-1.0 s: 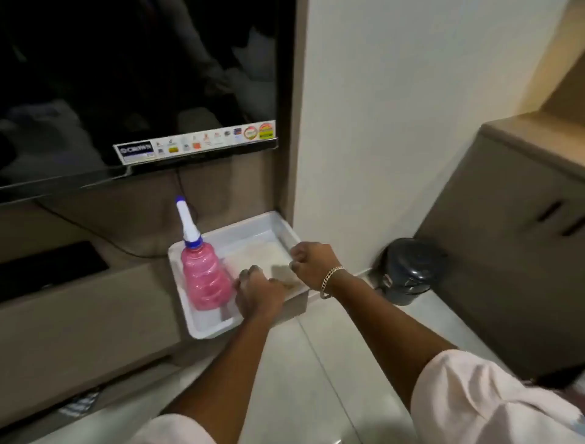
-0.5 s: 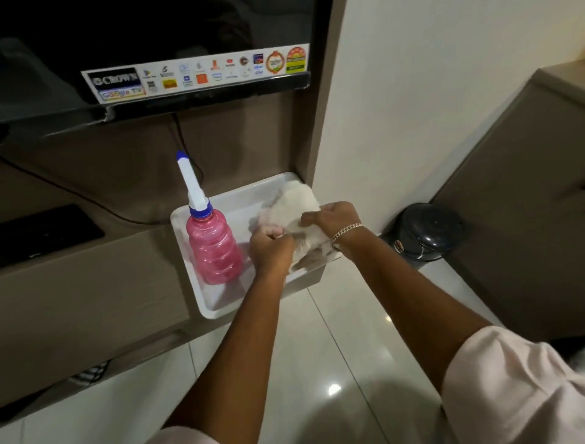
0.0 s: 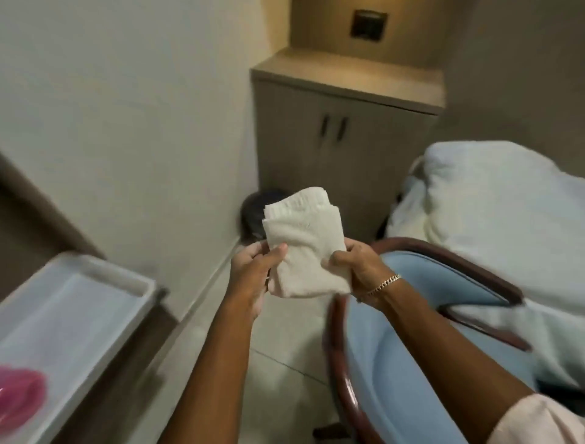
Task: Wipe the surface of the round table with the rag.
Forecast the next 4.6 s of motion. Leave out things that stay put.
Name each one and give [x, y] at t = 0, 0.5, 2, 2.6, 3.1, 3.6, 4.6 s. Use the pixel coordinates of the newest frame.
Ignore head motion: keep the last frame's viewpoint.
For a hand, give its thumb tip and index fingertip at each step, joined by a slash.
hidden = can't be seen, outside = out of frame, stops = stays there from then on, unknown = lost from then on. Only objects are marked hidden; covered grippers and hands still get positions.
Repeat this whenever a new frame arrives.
white folded rag: [305, 245] outside outside outside outside outside outside
left hand: [287, 248]/[283, 244] outside [521, 405]/[505, 372] [525, 406]/[510, 373] [558, 415]/[531, 380] outside outside
right hand: [326, 268]/[318, 254] outside [584, 420]/outside outside outside outside outside

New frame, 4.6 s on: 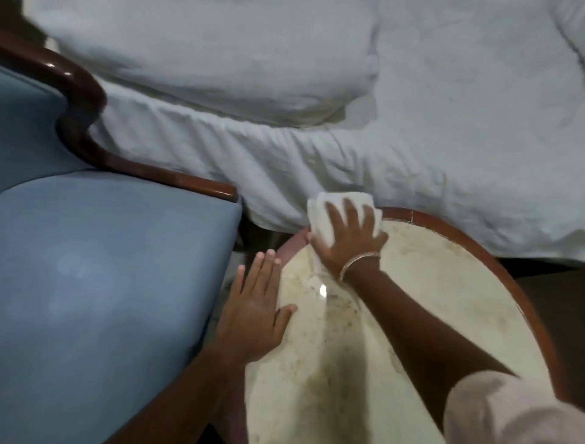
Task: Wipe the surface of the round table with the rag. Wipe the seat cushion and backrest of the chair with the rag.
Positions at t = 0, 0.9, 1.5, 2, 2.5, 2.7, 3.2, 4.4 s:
white folded rag: [344, 224] [104, 298] [30, 262] [14, 294] outside outside outside hidden
left hand: [289, 303]/[272, 264] outside outside outside outside unknown
right hand: [313, 234]/[331, 204] [77, 328]/[80, 282] outside outside outside outside outside unknown

